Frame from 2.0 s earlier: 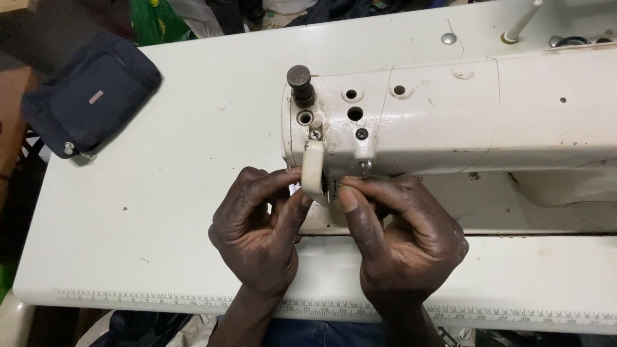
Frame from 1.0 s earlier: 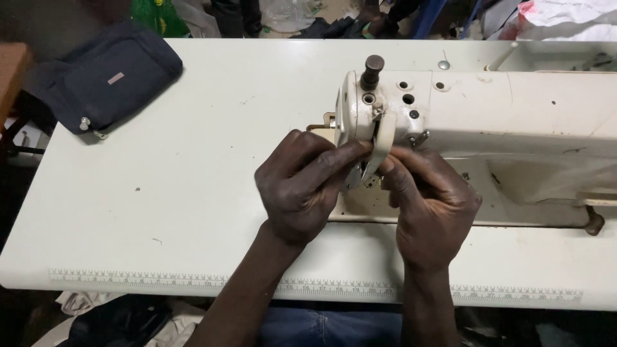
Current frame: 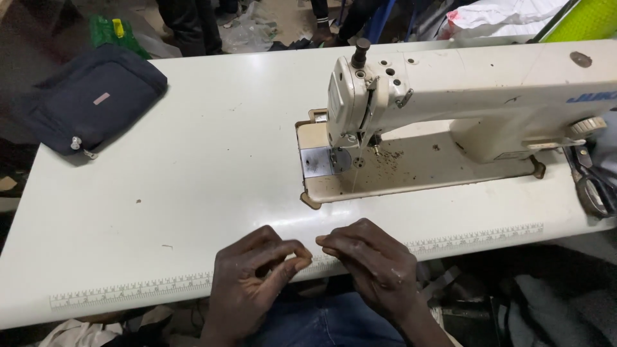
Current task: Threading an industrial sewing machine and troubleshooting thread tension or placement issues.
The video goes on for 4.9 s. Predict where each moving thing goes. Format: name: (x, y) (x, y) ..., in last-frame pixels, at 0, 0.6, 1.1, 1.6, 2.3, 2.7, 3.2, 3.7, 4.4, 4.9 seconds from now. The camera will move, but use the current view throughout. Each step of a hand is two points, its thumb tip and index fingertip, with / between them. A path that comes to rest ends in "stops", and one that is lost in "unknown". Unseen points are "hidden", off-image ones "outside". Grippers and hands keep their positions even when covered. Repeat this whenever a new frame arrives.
thin white sewing thread: (355, 183) (363, 165) (366, 155) (365, 157) (348, 169) (346, 163) (357, 141) (353, 120) (317, 148) (316, 146)
left hand: (306, 256)/(309, 259) (359, 180)/(362, 184) (365, 175)/(365, 171) (362, 156)/(363, 152) (345, 205)/(350, 206) (345, 230)/(348, 232) (344, 153)/(350, 136) (349, 121)/(354, 107) (248, 153)/(275, 173) (259, 155)/(269, 177)
right hand: (328, 249)/(319, 239) (351, 231)/(342, 227) (377, 152)/(375, 142) (377, 165)/(374, 161) (359, 159)/(345, 150) (356, 184)/(341, 184) (347, 163)/(330, 169) (300, 154)/(285, 160) (311, 173)/(308, 137) (372, 93)/outside

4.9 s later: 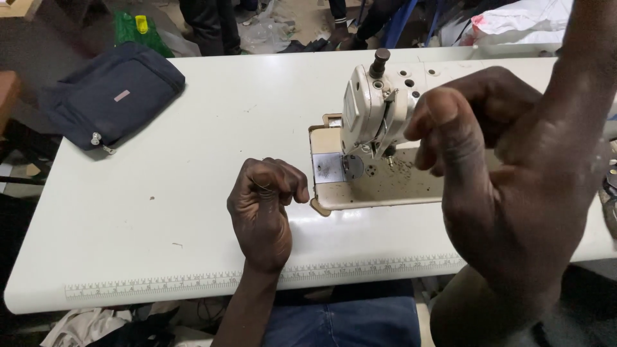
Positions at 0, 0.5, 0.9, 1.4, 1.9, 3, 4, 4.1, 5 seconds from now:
thin white sewing thread: (333, 162) (316, 164) (338, 173) (366, 205) (365, 212) (368, 175) (362, 176) (358, 176) (357, 178)
left hand: (275, 169)/(283, 192) (226, 168)/(244, 189) (177, 247)/(207, 262) (308, 287)/(314, 304) (250, 301)/(276, 280) (348, 201)/(353, 205) (341, 207)/(347, 211) (326, 211)/(331, 214) (275, 304)/(279, 310)
right hand: (397, 119)/(457, 23) (363, 164)/(399, 78) (318, 215)/(308, 200) (357, 235)/(339, 231) (359, 262)/(339, 260) (443, 74)/(440, 76) outside outside (363, 241)/(348, 222)

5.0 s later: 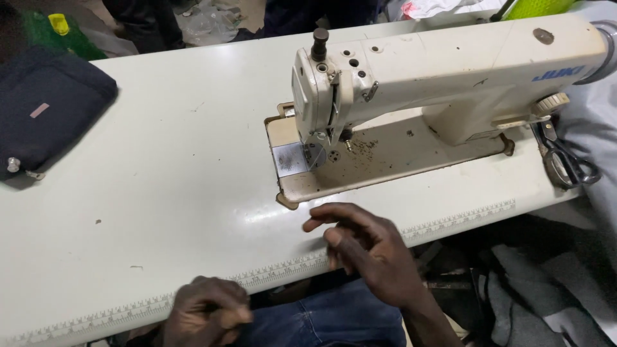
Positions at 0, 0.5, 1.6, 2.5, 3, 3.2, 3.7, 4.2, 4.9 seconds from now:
thin white sewing thread: (313, 169) (352, 170) (286, 237) (308, 218) (305, 222) (297, 223) (281, 222) (297, 199) (307, 157)
left hand: (244, 313)/(250, 317) (190, 290)/(196, 298) (275, 243)/(280, 246) (299, 235)/(300, 234) (294, 229)/(292, 224) (282, 228)/(280, 225) (276, 226)/(278, 221) (275, 212)/(273, 216) (287, 187)/(291, 187)
right hand: (326, 232)/(310, 215) (370, 214)/(351, 219) (294, 252)/(288, 241) (328, 231)/(320, 213) (320, 223)/(315, 222) (316, 225)/(312, 220) (284, 241)/(279, 216) (315, 182)/(317, 183) (320, 122)/(323, 126)

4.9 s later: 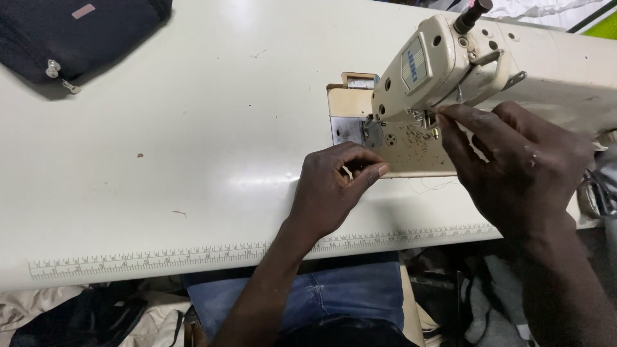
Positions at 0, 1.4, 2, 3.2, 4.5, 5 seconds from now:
thin white sewing thread: (415, 140) (413, 116) (413, 122) (414, 115) (417, 119) (417, 120)
left hand: (385, 167)/(384, 168) (401, 119)/(391, 110) (392, 132)/(397, 127) (407, 121)/(396, 113) (417, 125)/(411, 122) (409, 124)/(411, 119)
right hand: (441, 105)/(445, 111) (425, 110)/(425, 113) (425, 111)/(424, 115) (423, 109)/(429, 112) (427, 111)/(426, 113) (426, 110)/(427, 117)

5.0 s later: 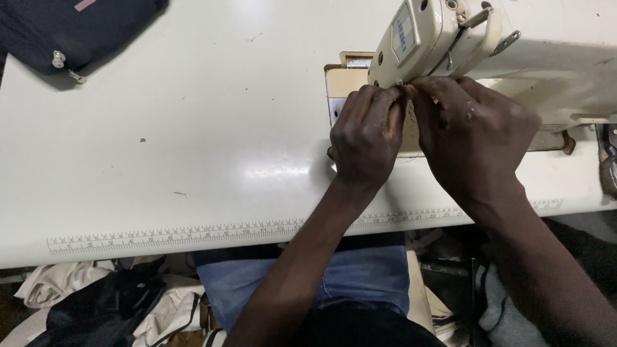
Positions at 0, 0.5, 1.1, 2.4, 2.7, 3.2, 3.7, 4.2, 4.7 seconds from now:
thin white sewing thread: (403, 91) (397, 102) (387, 165) (389, 178) (398, 183) (414, 142) (430, 101) (415, 108) (416, 102)
left hand: (396, 95)/(398, 89) (376, 116)/(377, 114) (357, 262)/(348, 265) (389, 288)/(338, 284) (381, 282)/(330, 280) (419, 141)/(402, 120) (414, 118)/(401, 99) (409, 105)/(407, 106) (401, 108)/(400, 108)
right hand: (410, 78)/(413, 86) (428, 91)/(421, 77) (354, 254)/(343, 243) (396, 177)/(376, 169) (401, 183)/(382, 181) (395, 178)/(400, 163) (441, 97)/(441, 95) (414, 115)/(412, 126) (436, 101)/(435, 105)

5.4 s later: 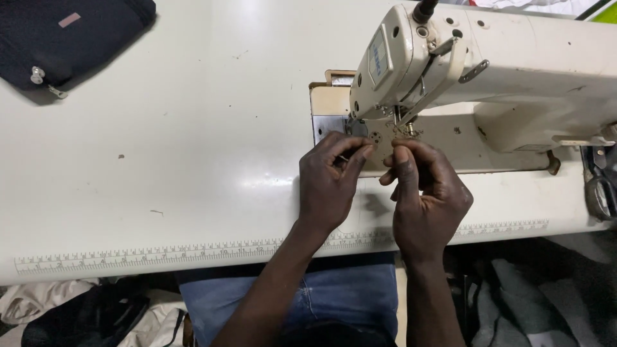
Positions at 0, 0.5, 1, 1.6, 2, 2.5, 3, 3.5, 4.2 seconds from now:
thin white sewing thread: (385, 141) (373, 153) (375, 169) (401, 130) (390, 137) (386, 138) (384, 159) (377, 167) (373, 175)
left hand: (371, 148)/(372, 144) (372, 171)/(369, 171) (372, 186)/(372, 187) (375, 142)/(379, 137) (348, 170)/(350, 173) (339, 207)/(340, 209) (329, 272)/(330, 276) (315, 296)/(318, 297) (316, 292)/(318, 290)
right hand: (404, 148)/(397, 145) (379, 148)/(373, 147) (376, 160)/(373, 156) (415, 178)/(403, 172) (408, 180)/(394, 177) (377, 146)/(361, 149) (363, 202)/(348, 210) (463, 123)/(462, 125) (488, 49)/(462, 109)

